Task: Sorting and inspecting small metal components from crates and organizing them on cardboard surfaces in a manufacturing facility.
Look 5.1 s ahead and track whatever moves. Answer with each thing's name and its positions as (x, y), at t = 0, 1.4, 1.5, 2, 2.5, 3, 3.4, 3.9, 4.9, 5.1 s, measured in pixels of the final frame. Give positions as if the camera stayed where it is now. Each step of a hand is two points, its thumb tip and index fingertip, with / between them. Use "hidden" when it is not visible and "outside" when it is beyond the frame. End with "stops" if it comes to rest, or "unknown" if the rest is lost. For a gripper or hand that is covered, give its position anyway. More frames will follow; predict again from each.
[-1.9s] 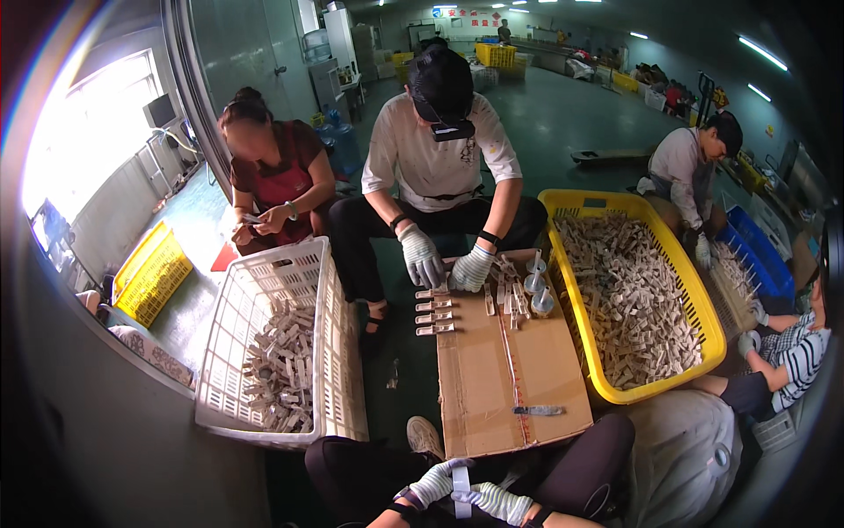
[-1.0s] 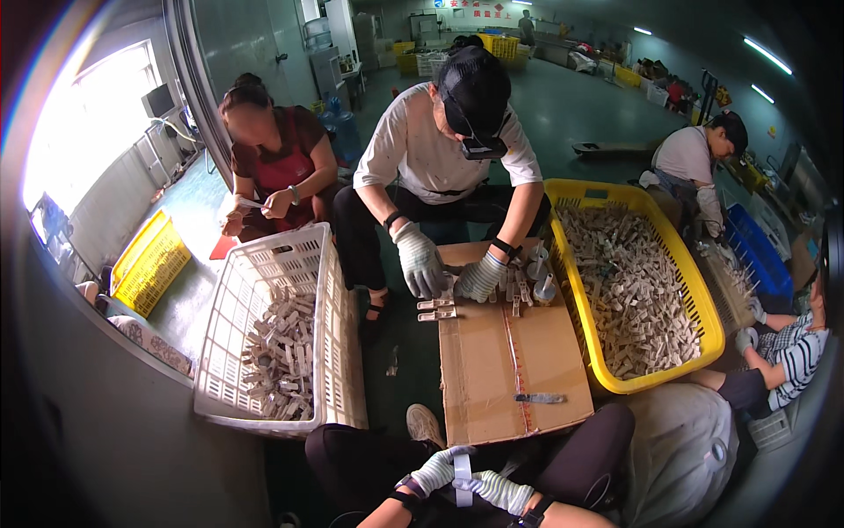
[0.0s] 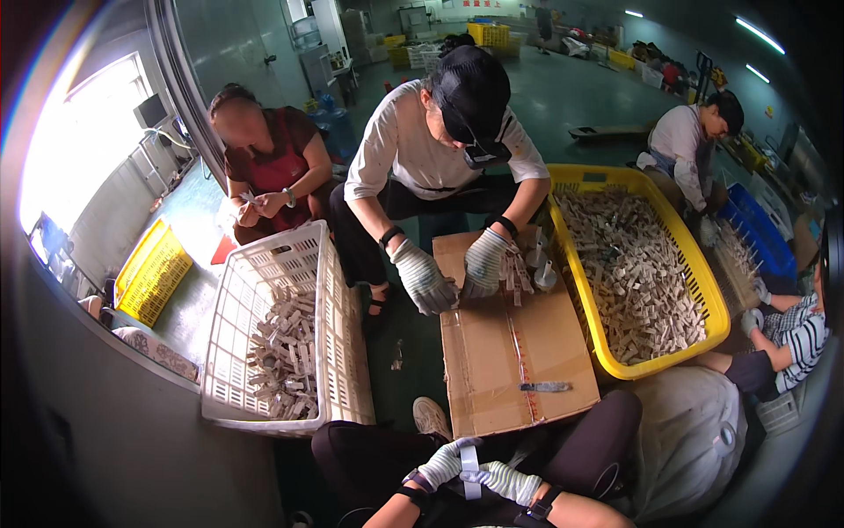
white tape roll: (471, 471) (472, 473) (472, 474) (472, 475) (470, 469) (478, 474) (475, 475) (483, 477) (491, 487) (479, 484)
left hand: (477, 464)/(481, 444) (478, 468)/(483, 446) (478, 468)/(482, 446) (478, 468)/(482, 447) (479, 462)/(480, 442) (484, 460)/(485, 445) (481, 461)/(483, 447) (481, 469)/(486, 446) (492, 476)/(496, 457) (485, 474)/(486, 452)
right hand: (466, 479)/(462, 479) (469, 477)/(461, 482) (469, 477)/(461, 482) (468, 477)/(461, 483) (468, 476)/(461, 480) (477, 480)/(472, 482) (546, 396)/(546, 383) (501, 434)/(502, 427) (488, 438)/(489, 435) (503, 429)/(503, 425)

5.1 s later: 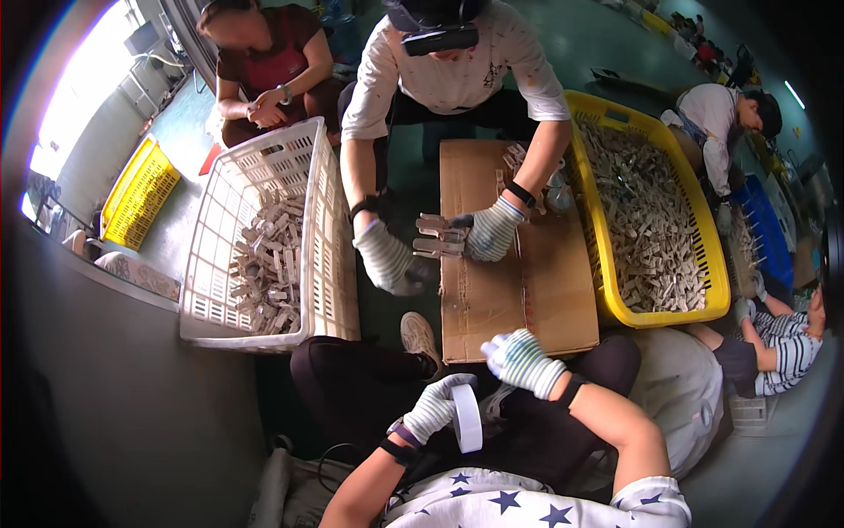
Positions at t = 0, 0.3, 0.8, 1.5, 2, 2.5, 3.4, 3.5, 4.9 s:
white tape roll: (466, 417) (467, 400) (515, 365) (507, 340) (487, 389) (497, 366) (459, 403) (462, 416) (454, 409)
silver utility knife: hidden (531, 289) (547, 299) stops
left hand: (473, 406)/(475, 381) (471, 391)/(471, 357) (504, 361)/(510, 322) (487, 284)/(465, 243) (451, 200)/(416, 187) (451, 190)/(406, 182) (410, 236)/(386, 220) (411, 266)/(391, 259) (453, 380)/(459, 370)
right hand: (496, 357)/(496, 352) (527, 333)/(534, 305) (526, 371)/(505, 366) (499, 379)/(492, 358) (487, 439)/(475, 404) (489, 415)/(480, 373) (460, 430)/(444, 417) (454, 428)/(441, 425) (452, 385)/(439, 390)

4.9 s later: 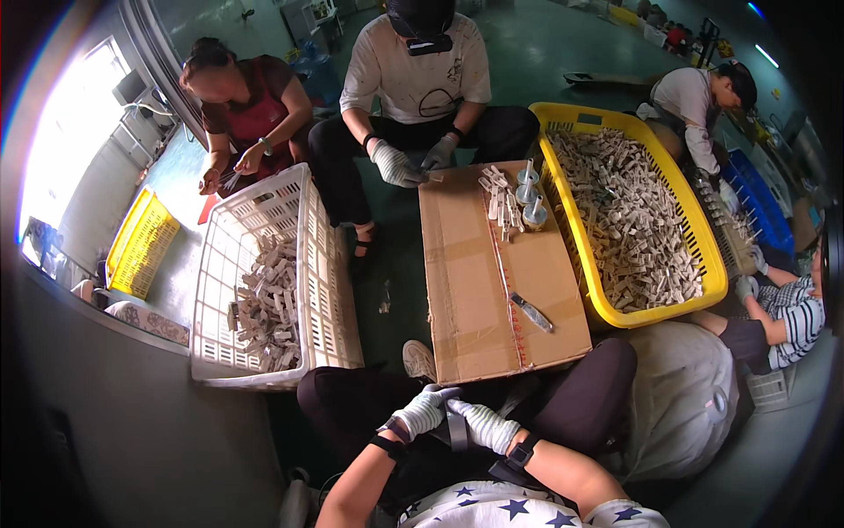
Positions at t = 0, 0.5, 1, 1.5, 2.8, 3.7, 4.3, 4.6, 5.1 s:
handful of flat metal pieces: hidden hidden hidden hidden (604, 218) (620, 259) (511, 227) (504, 240) (509, 250)
left hand: (455, 400)/(460, 391) (455, 416)/(469, 401) (451, 417)/(459, 392) (447, 397)/(457, 388) (460, 416)/(465, 405) (467, 414)/(472, 398) stops
right hand: (453, 406)/(442, 411) (452, 437)/(444, 422) (444, 420)/(436, 424) (451, 410)/(442, 415) (601, 236)/(595, 218) (637, 250)/(643, 239) (508, 231)/(503, 207) (495, 234)/(492, 204) (524, 251)/(529, 225)

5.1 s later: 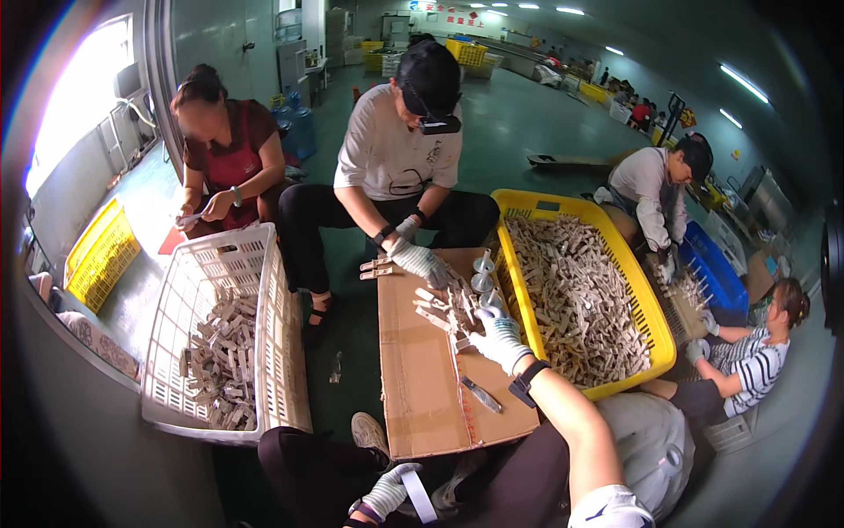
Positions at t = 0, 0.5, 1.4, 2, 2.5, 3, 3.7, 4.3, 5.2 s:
white tape roll: (418, 495) (411, 494) (398, 490) (382, 487) (397, 492) (402, 491) (420, 491) (425, 490) (407, 474)
round metal spool with rod: hidden hidden hidden hidden hidden (556, 488) (518, 325) (504, 314) (499, 345)
left hand: (417, 486)/(419, 469) (409, 477)/(413, 467) (391, 461)/(400, 462) (377, 456)/(388, 464) (392, 462)/(403, 471) (392, 463)/(399, 466) (420, 481)/(419, 465) (428, 481)/(428, 467) (409, 469)/(418, 465)
right hand: (474, 337)/(481, 313) (479, 394)/(480, 371) (545, 489)/(553, 485) (539, 488)/(562, 482) (497, 504)/(501, 501) (549, 500)/(546, 496) (529, 316)/(527, 320) (518, 323)/(519, 324) (440, 476)/(440, 469)

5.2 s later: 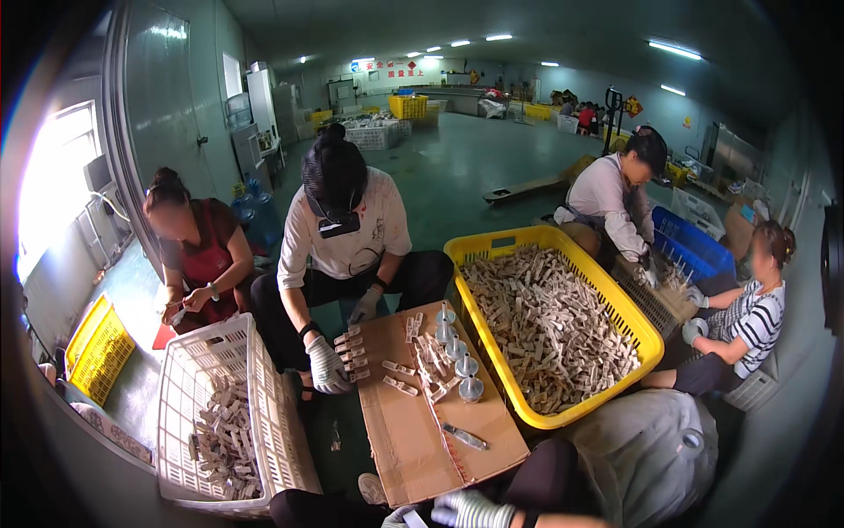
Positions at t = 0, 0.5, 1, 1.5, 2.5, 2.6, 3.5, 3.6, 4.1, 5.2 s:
right hand: (440, 516)/(440, 510) outside outside outside outside outside outside stops

